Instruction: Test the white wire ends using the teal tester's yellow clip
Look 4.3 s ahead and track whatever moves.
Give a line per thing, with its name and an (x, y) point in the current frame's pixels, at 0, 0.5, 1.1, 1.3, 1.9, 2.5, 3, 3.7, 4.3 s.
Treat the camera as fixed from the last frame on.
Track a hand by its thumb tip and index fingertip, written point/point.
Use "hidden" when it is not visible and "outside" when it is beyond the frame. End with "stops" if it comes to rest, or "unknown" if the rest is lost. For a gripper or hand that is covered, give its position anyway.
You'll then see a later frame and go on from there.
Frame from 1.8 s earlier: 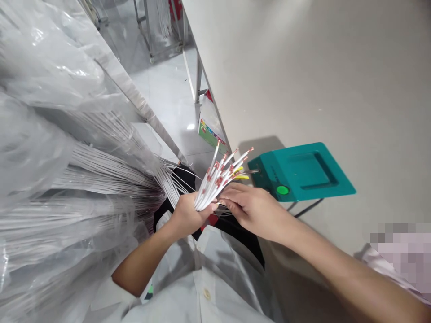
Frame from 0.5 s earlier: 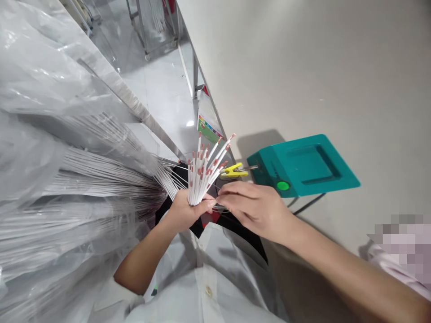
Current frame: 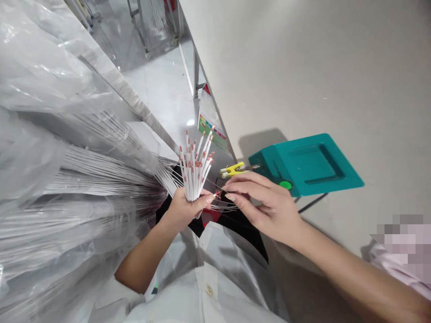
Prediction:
left hand: (214, 196)/(212, 203) (213, 196)/(210, 201) (215, 198)/(212, 202) (216, 205)/(213, 210) (213, 195)/(212, 199) (209, 188)/(211, 192) (215, 193)/(217, 200) (214, 194)/(216, 196) (210, 191)/(212, 189)
right hand: (231, 194)/(223, 194) (227, 201)/(218, 204) (221, 196)/(213, 194) (219, 203)/(214, 207) (216, 191)/(212, 193) (222, 202)/(217, 204) (220, 187)/(216, 196) (219, 191)/(216, 186) (230, 191)/(223, 197)

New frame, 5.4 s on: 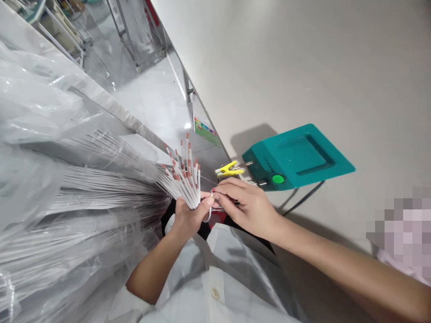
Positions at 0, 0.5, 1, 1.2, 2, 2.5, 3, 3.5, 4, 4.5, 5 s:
bundle of white wires: (189, 192) (192, 185) (195, 175) (198, 176) (194, 180) (189, 188) (187, 187) (187, 191) (184, 188) (196, 189) (188, 192)
left hand: (212, 197)/(216, 204) (212, 192)/(207, 175) (217, 181)/(210, 168) (220, 181)/(213, 168) (217, 185)/(209, 171) (213, 196)/(216, 198) (208, 195)/(212, 189) (208, 192)/(212, 196) (203, 192)/(210, 191) (208, 197)/(213, 198) (206, 197)/(212, 203)
right hand: (220, 194)/(213, 194) (238, 180)/(228, 171) (241, 164)/(243, 172) (242, 164)/(243, 171) (226, 180)/(223, 162) (216, 193)/(211, 191) unknown

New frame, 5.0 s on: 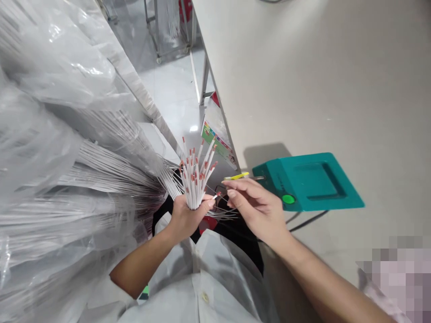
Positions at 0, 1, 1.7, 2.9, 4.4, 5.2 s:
bundle of white wires: (194, 191) (182, 187) (188, 191) (196, 189) (195, 180) (193, 192)
left hand: (213, 200)/(217, 207) (208, 201)/(205, 206) (213, 202)/(214, 206) (215, 200)/(217, 199) (219, 191)/(213, 178) (215, 209)/(215, 213)
right hand: (227, 193)/(221, 188) (214, 196)/(207, 196) (218, 196)/(212, 198) (234, 207)/(233, 206) (239, 188)/(237, 176) (229, 199)/(225, 194)

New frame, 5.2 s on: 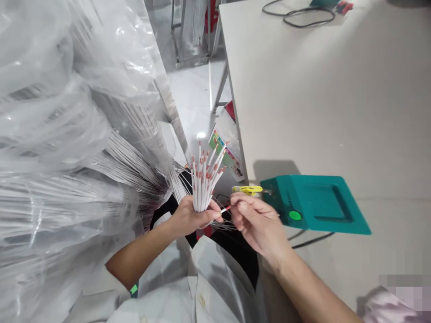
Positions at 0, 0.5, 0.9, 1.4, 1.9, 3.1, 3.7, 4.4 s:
bundle of white wires: (202, 193) (217, 197) (194, 186) (205, 191) (207, 191) (193, 182) (197, 189) (209, 196)
left hand: (222, 213)/(220, 216) (231, 218)/(224, 220) (216, 192)/(219, 197) (223, 201)/(228, 203) (223, 203)/(225, 209) (214, 199)/(211, 203) (218, 200)/(218, 205) (225, 208)/(224, 215)
right hand: (238, 204)/(234, 199) (222, 205)/(223, 208) (233, 202)/(231, 207) (229, 205)/(225, 205) (241, 204)/(236, 202) (221, 196)/(216, 197) (229, 204)/(220, 201) (233, 206)/(225, 205)

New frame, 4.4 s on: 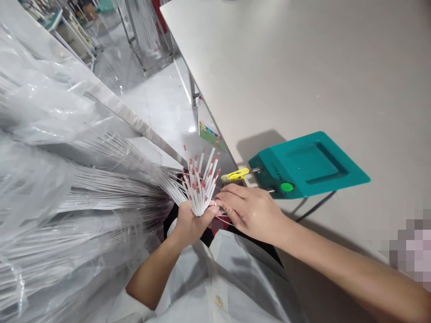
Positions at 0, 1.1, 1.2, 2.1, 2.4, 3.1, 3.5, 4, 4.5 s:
bundle of white wires: (199, 197) (201, 197) (198, 194) (206, 182) (206, 182) (189, 190) (195, 197) (192, 193) (186, 194)
left hand: (217, 205)/(220, 212) (219, 203)/(221, 206) (216, 199)/(217, 197) (228, 186)/(219, 171) (227, 187)/(218, 172) (212, 196)/(213, 194) (217, 208)/(221, 212) (206, 200)/(208, 196) (207, 198)/(213, 201)
right hand: (223, 201)/(217, 202) (224, 203)/(218, 200) (230, 201)/(224, 200) (248, 168)/(251, 178) (239, 177)/(234, 164) (231, 198)/(220, 192) (217, 205)/(216, 201) (217, 201)/(210, 192) (218, 196)/(218, 204)

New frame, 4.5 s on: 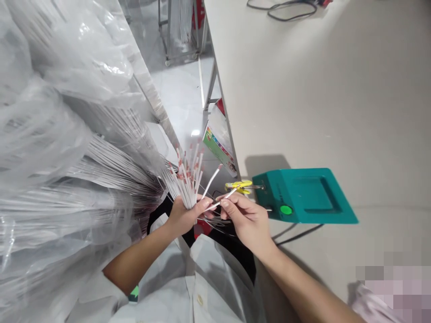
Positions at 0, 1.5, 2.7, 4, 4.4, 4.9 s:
bundle of white wires: (188, 190) (197, 193) (200, 194) (197, 197) (195, 193) (195, 189)
left hand: (209, 199)/(212, 203) (218, 205)/(216, 208) (217, 206)/(217, 212) (213, 207)/(213, 217) (215, 202)/(215, 209) (214, 199)/(213, 190)
right hand: (222, 200)/(219, 207) (218, 205)/(214, 204) (228, 206)/(223, 200) (220, 206)/(215, 201) (231, 206)/(224, 199) (243, 200)/(238, 190)

